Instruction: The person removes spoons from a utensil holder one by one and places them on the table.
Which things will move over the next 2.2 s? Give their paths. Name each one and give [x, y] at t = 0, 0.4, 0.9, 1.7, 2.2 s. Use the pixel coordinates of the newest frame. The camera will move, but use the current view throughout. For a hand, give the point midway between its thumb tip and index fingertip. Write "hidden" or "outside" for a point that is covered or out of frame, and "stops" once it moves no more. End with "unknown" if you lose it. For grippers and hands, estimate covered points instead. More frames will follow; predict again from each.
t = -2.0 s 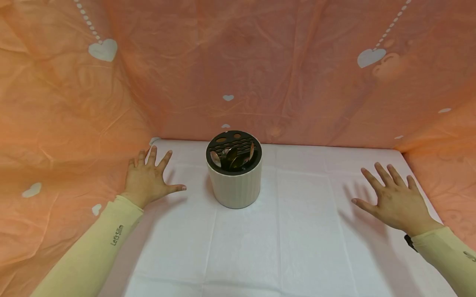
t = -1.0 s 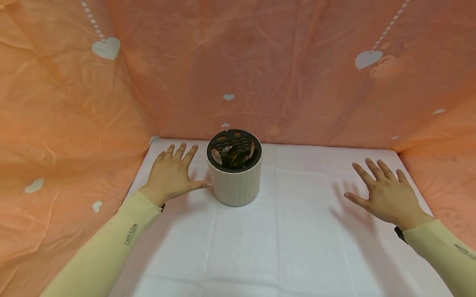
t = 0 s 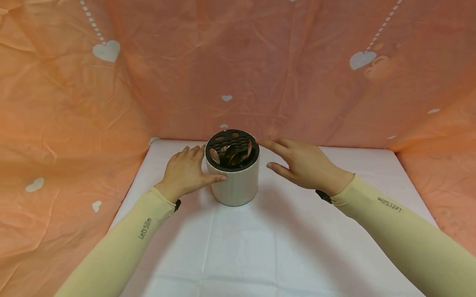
long copper spoon: [249, 149] [249, 149] [249, 152] [247, 150] [246, 140]
right hand: [261, 155] [247, 155] [249, 155] [247, 149] [252, 132]

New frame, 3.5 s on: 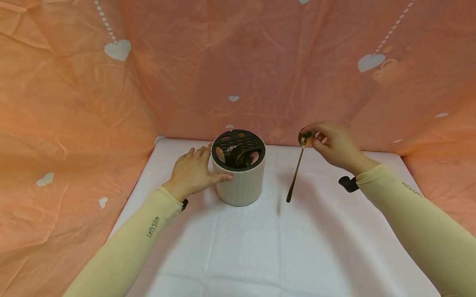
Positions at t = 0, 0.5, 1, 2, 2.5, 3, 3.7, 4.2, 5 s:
long copper spoon: hidden [287, 185] [279, 191] [278, 196] stops

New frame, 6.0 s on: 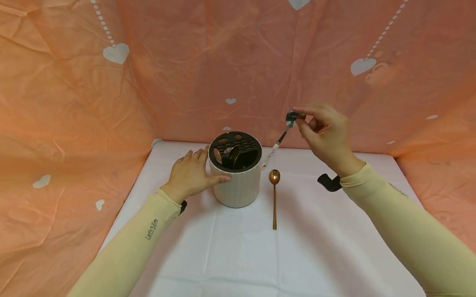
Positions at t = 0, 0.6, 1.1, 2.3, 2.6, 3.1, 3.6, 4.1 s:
silver spoon with white patterned handle: [279, 142] [296, 169] [294, 190] [286, 196] stops
right hand: [294, 116] [301, 146] [292, 169] [285, 176] [286, 176] [286, 177] [288, 175] [292, 160]

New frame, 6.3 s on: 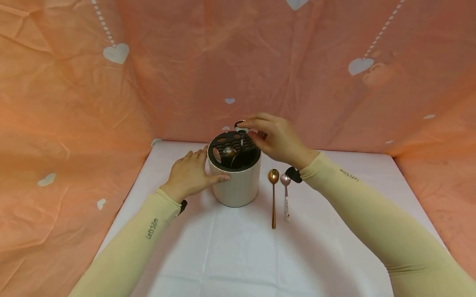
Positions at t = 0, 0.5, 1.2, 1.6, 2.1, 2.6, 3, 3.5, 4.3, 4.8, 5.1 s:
plain silver spoon: [242, 139] [253, 129] [292, 138] [305, 166] [306, 185] [304, 190] [303, 190] [302, 192] [304, 194] stops
right hand: [241, 130] [255, 110] [297, 113] [304, 145] [303, 165] [300, 171] [299, 172] [298, 175] [299, 177] [301, 168] [294, 161]

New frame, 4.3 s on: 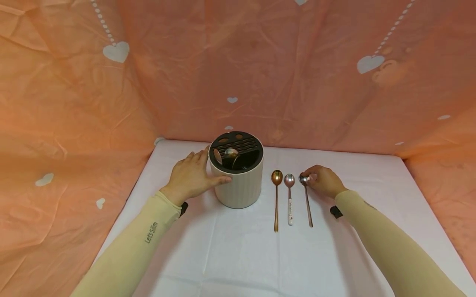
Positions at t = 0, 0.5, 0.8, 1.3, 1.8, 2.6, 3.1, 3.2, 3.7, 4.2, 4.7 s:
gold spoon with dark green handle: [237, 161] [237, 161] [237, 161] [237, 161] [237, 161] [235, 162] [236, 160] [238, 159] [254, 155] [254, 153] [257, 146]
right hand: [303, 178] [305, 170] [298, 163] [275, 154] [242, 158] [238, 166] [238, 162] [241, 159] [254, 153] [255, 148] [263, 139]

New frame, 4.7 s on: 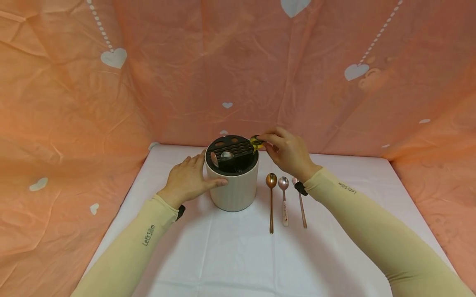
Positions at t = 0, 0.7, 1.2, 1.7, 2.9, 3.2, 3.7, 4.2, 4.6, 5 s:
gold spoon with dark green handle: [252, 149] [254, 149] [259, 145] [283, 133] [322, 194] [321, 198] [316, 198] stops
right hand: [258, 142] [260, 138] [268, 127] [300, 113] [322, 176] [318, 179] [312, 180] [312, 181] [311, 170] [288, 147]

